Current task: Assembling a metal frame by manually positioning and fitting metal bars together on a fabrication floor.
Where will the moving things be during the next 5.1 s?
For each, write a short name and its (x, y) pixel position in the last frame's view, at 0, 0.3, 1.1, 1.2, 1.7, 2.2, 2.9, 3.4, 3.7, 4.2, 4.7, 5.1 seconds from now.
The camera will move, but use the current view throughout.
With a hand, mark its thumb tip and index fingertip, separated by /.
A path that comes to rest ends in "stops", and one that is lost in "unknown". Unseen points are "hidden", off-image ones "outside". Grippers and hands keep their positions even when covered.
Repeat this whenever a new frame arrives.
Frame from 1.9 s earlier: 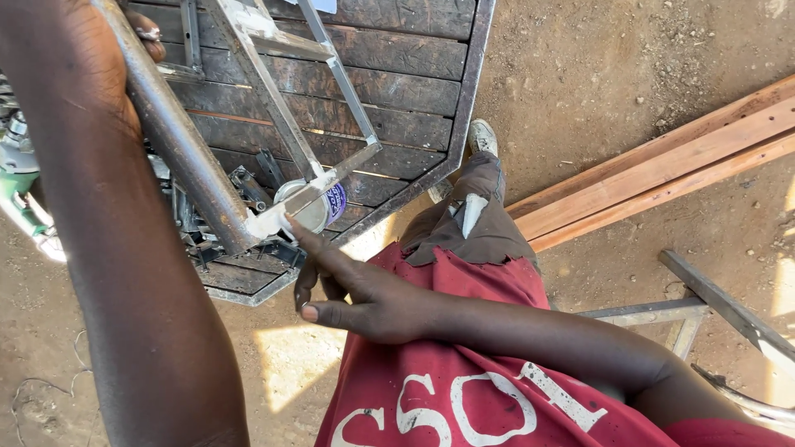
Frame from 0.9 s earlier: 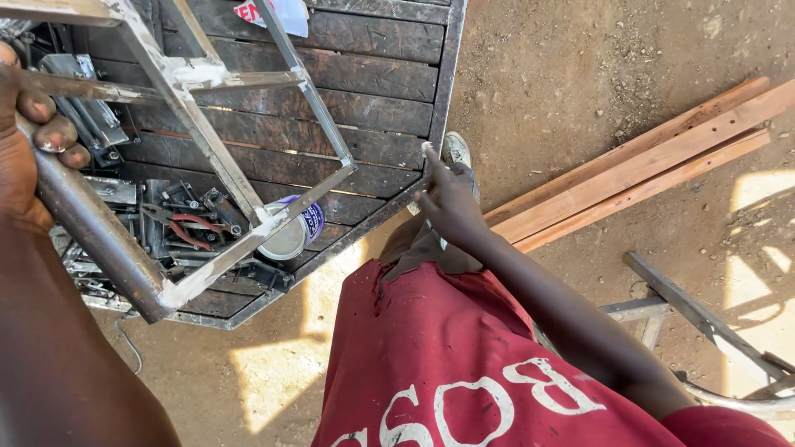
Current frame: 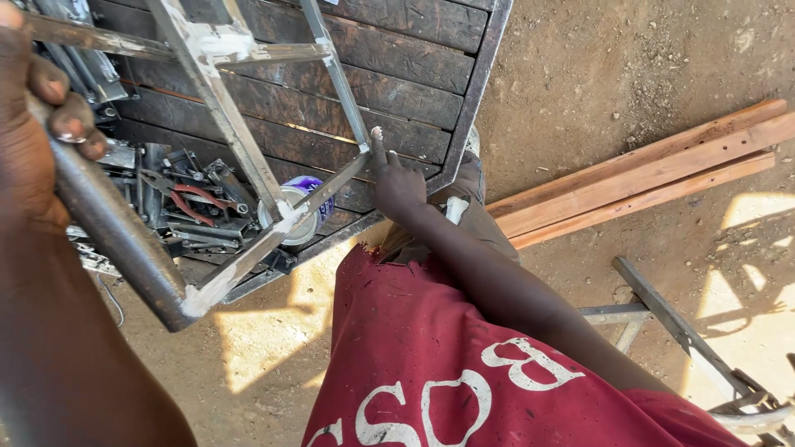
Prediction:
welded metal frame with decorative leaf strip: (205, 81) (187, 44) outside outside outside outside outside outside outside outside outside outside
left hand: (14, 23)/(46, 89) (23, 7)/(7, 7) outside outside outside outside outside outside outside outside outside outside
right hand: (368, 182)/(374, 132) (397, 166)/(413, 113) (335, 151)/(336, 52) (230, 114)/outside (97, 70)/outside (23, 74)/outside (61, 20)/outside (23, 5)/outside (45, 54)/outside outside outside outside

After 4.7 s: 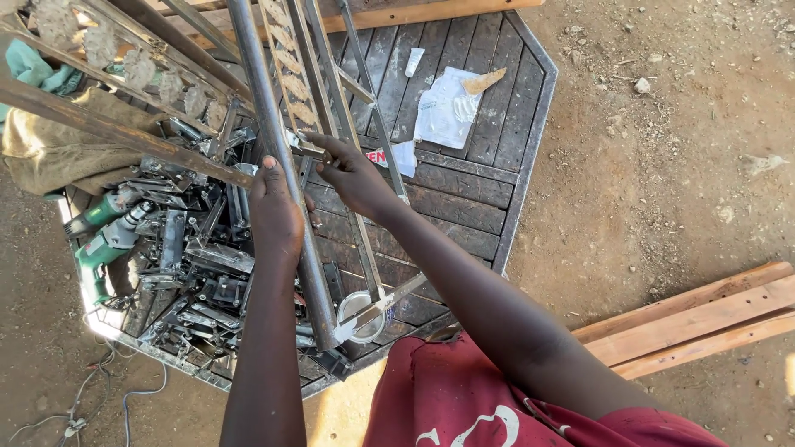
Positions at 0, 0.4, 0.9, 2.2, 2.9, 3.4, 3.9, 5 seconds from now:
welded metal frame with decorative leaf strip: (320, 106) (322, 107) (307, 77) (322, 8) (311, 25) (315, 21) (313, 16) (317, 63)
left hand: (264, 160)/(289, 166) (264, 160)/(290, 165) (265, 160)/(280, 180) outside outside/(232, 3) outside/(231, 4) outside/(231, 4) (242, 17)/(223, 4)
right hand: (316, 162)/(307, 130) (325, 167)/(312, 141) (397, 130)/(395, 112) (375, 73)/(365, 47) (352, 91)/(337, 61) (349, 91)/(343, 57) (347, 84)/(338, 52) (483, 112)/(461, 87)

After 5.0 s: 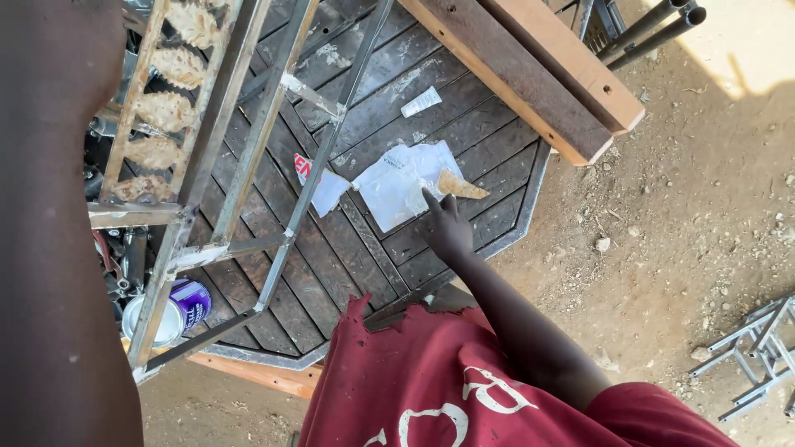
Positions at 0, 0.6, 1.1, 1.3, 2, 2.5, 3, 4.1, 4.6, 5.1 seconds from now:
welded metal frame with decorative leaf strip: (224, 106) (241, 67) (254, 19) (247, 6) (242, 1) outside outside (237, 5) stops
right hand: (422, 231)/(426, 190) (432, 228)/(432, 203) (383, 49)/(425, 2) outside outside outside outside outside outside outside

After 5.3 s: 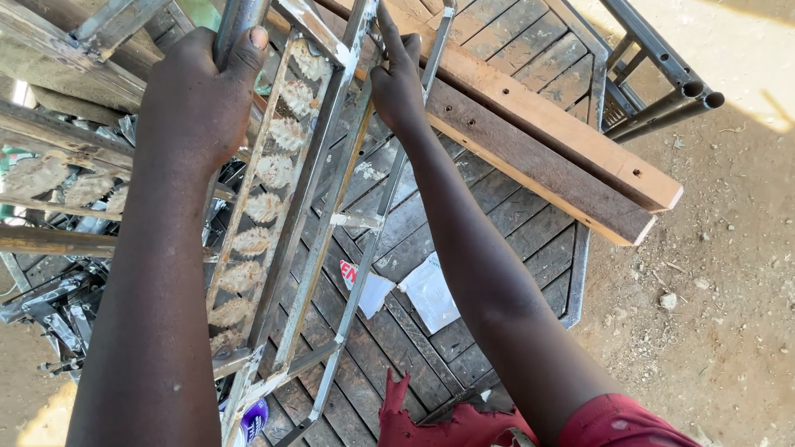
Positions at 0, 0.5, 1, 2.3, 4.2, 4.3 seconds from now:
welded metal frame with decorative leaf strip: (301, 196) (305, 193) (303, 195) (306, 195) hidden (107, 355)
right hand: (383, 71)/(384, 5) (389, 74)/(386, 13) (380, 68)/(383, 8) (375, 89)/(375, 22) (494, 278)/(479, 211) (501, 289)/(490, 221)

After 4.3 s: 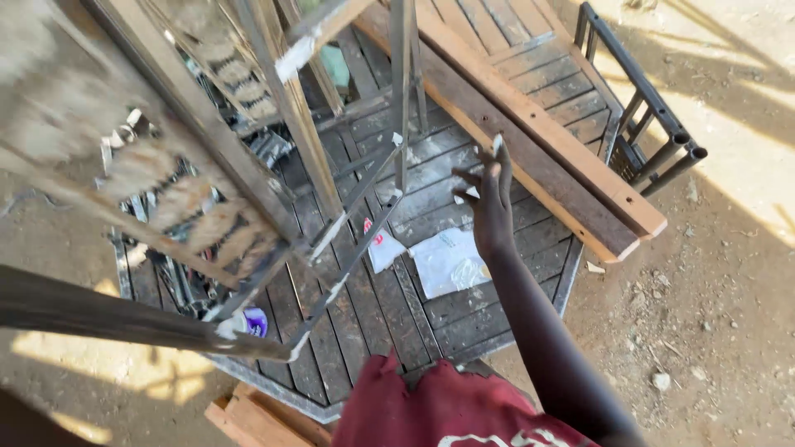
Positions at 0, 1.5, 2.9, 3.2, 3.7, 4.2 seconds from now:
welded metal frame with decorative leaf strip: (230, 155) outside hidden hidden hidden hidden

